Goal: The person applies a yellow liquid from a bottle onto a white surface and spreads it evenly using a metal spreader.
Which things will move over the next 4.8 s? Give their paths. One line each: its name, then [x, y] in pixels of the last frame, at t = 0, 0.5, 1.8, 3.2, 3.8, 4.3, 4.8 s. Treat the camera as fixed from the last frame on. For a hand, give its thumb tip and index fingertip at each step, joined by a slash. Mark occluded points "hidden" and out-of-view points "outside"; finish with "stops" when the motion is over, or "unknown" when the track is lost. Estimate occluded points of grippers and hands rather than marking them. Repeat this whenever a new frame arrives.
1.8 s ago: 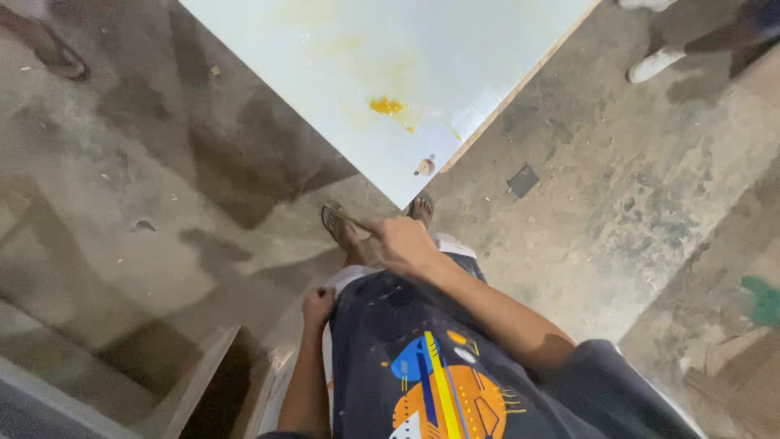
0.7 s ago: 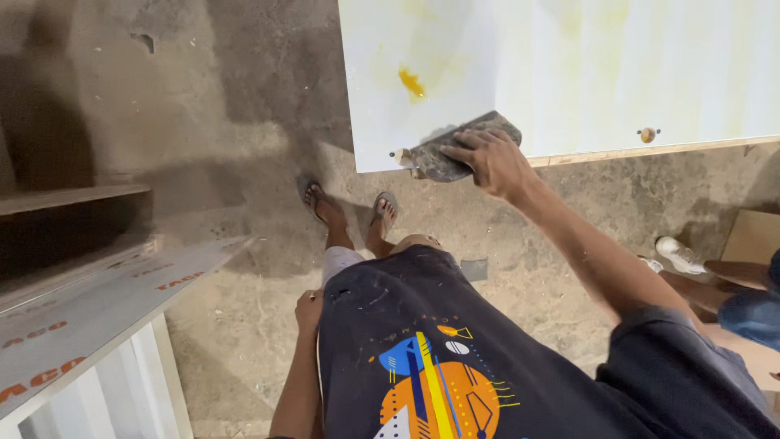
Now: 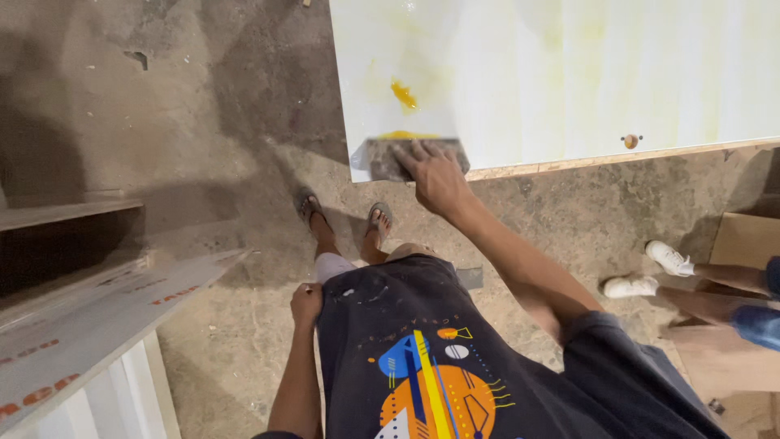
dark metal spreader: [416, 159] [364, 139] [390, 185] [386, 181] [387, 194] [457, 104] [409, 198]
left hand: [315, 282]/[313, 284] [311, 281]/[310, 285] [320, 276]/[319, 281] [306, 266]/[302, 270] [300, 263]/[299, 268] [274, 253]/[276, 260] [266, 241]/[265, 249]
right hand: [426, 179]/[397, 154] [374, 168]/[372, 139] [389, 203]/[372, 175] [387, 195]/[370, 168] [384, 208]/[367, 184] [458, 114]/[445, 87] [406, 207]/[392, 188]

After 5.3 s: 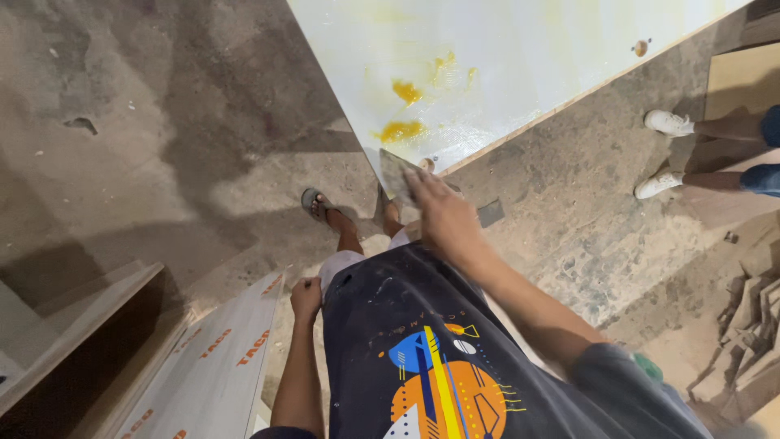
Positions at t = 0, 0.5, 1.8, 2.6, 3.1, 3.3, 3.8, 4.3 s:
dark metal spreader: [408, 183] [374, 209] [324, 147] outside outside [365, 35] [533, 43] [540, 143]
left hand: [317, 277]/[318, 281] [316, 276]/[318, 280] [306, 278]/[295, 273] [386, 252]/[388, 249] [362, 235]/[368, 240] [360, 241]/[363, 244] [394, 240]/[390, 244] [417, 242]/[410, 245]
right hand: [425, 209]/[403, 176] [378, 224]/[367, 188] [336, 141]/[325, 131] outside outside [368, 50]/[327, 52] [549, 55]/[512, 68] [563, 155]/[533, 137]

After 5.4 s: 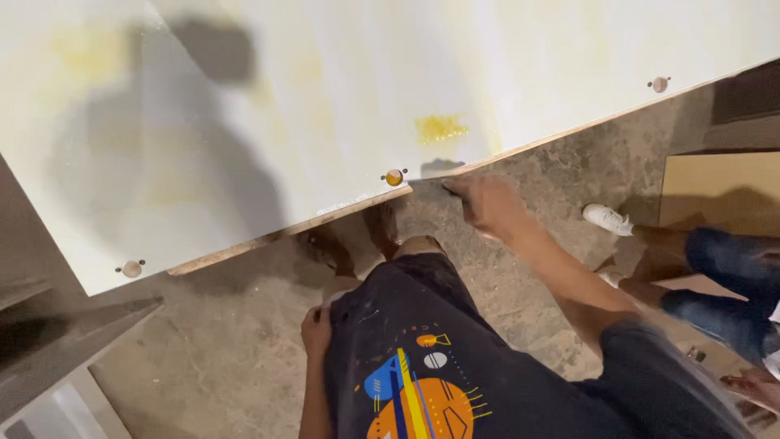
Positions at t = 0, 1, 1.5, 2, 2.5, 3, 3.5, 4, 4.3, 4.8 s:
dark metal spreader: [448, 185] [404, 139] [424, 99] [352, 160] [334, 166] [326, 165] [331, 181] [339, 184] [334, 188] [326, 193]
left hand: [325, 303]/[324, 307] [333, 315]/[331, 315] [348, 268]/[340, 269] [348, 220]/[359, 233] [328, 223]/[343, 241] [324, 222]/[341, 234] [329, 234]/[347, 248] [334, 240]/[349, 255] [331, 239]/[349, 253] [327, 245]/[345, 259]
right hand: [471, 203]/[448, 188] [424, 155]/[412, 152] [438, 127]/[431, 114] [410, 185]/[391, 176] [410, 199]/[401, 194] [397, 214]/[386, 181] [431, 179]/[413, 153] [451, 195]/[457, 143] [438, 211]/[441, 171] [403, 204]/[394, 187]

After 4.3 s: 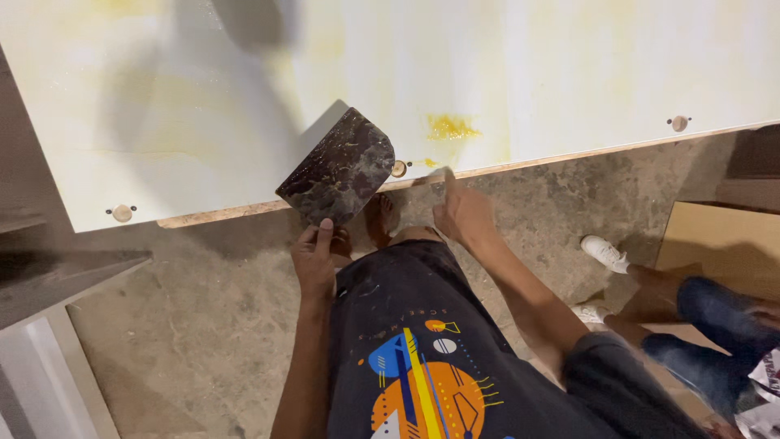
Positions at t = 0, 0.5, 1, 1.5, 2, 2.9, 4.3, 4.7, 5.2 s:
dark metal spreader: [338, 169] [329, 173] [335, 169] [343, 168] [365, 164] [457, 104] [526, 88] [529, 176] [481, 128]
left hand: [326, 219]/[341, 237] [321, 225]/[336, 242] [324, 223]/[337, 237] [328, 224]/[341, 239] [353, 216]/[364, 232] [325, 321]/[321, 325] [397, 285]/[394, 289] [403, 255]/[386, 260] [281, 70]/[287, 69]
right hand: [437, 211]/[447, 172] [404, 198]/[398, 180] [393, 190]/[395, 165] [457, 206]/[467, 157] [435, 196]/[428, 161] [472, 129]/[444, 95] [510, 113]/[507, 78] [527, 209]/[510, 175] [510, 170]/[495, 149]

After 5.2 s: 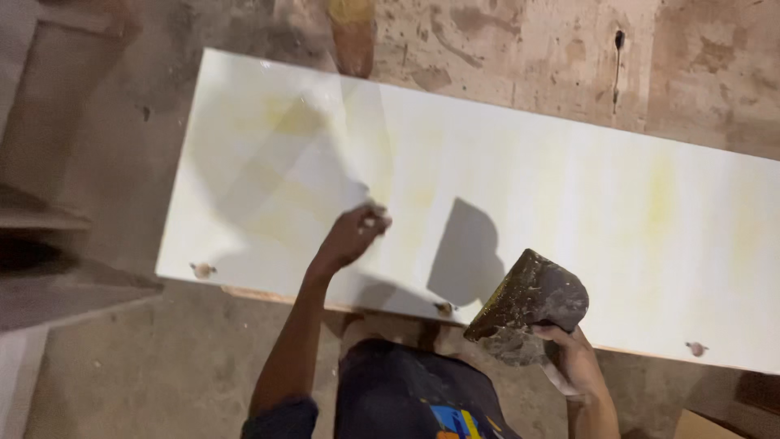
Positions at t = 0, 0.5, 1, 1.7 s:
dark metal spreader: [526, 307] [451, 240] [473, 249] outside
plastic bottle of yellow glue: [352, 27] outside outside [661, 342]
left hand: [388, 220]/[387, 214] [385, 15]/outside [410, 25]/outside [617, 336]/[591, 283]
right hand: [545, 353]/[535, 330] [462, 256]/[456, 264] [495, 248]/[481, 249] outside

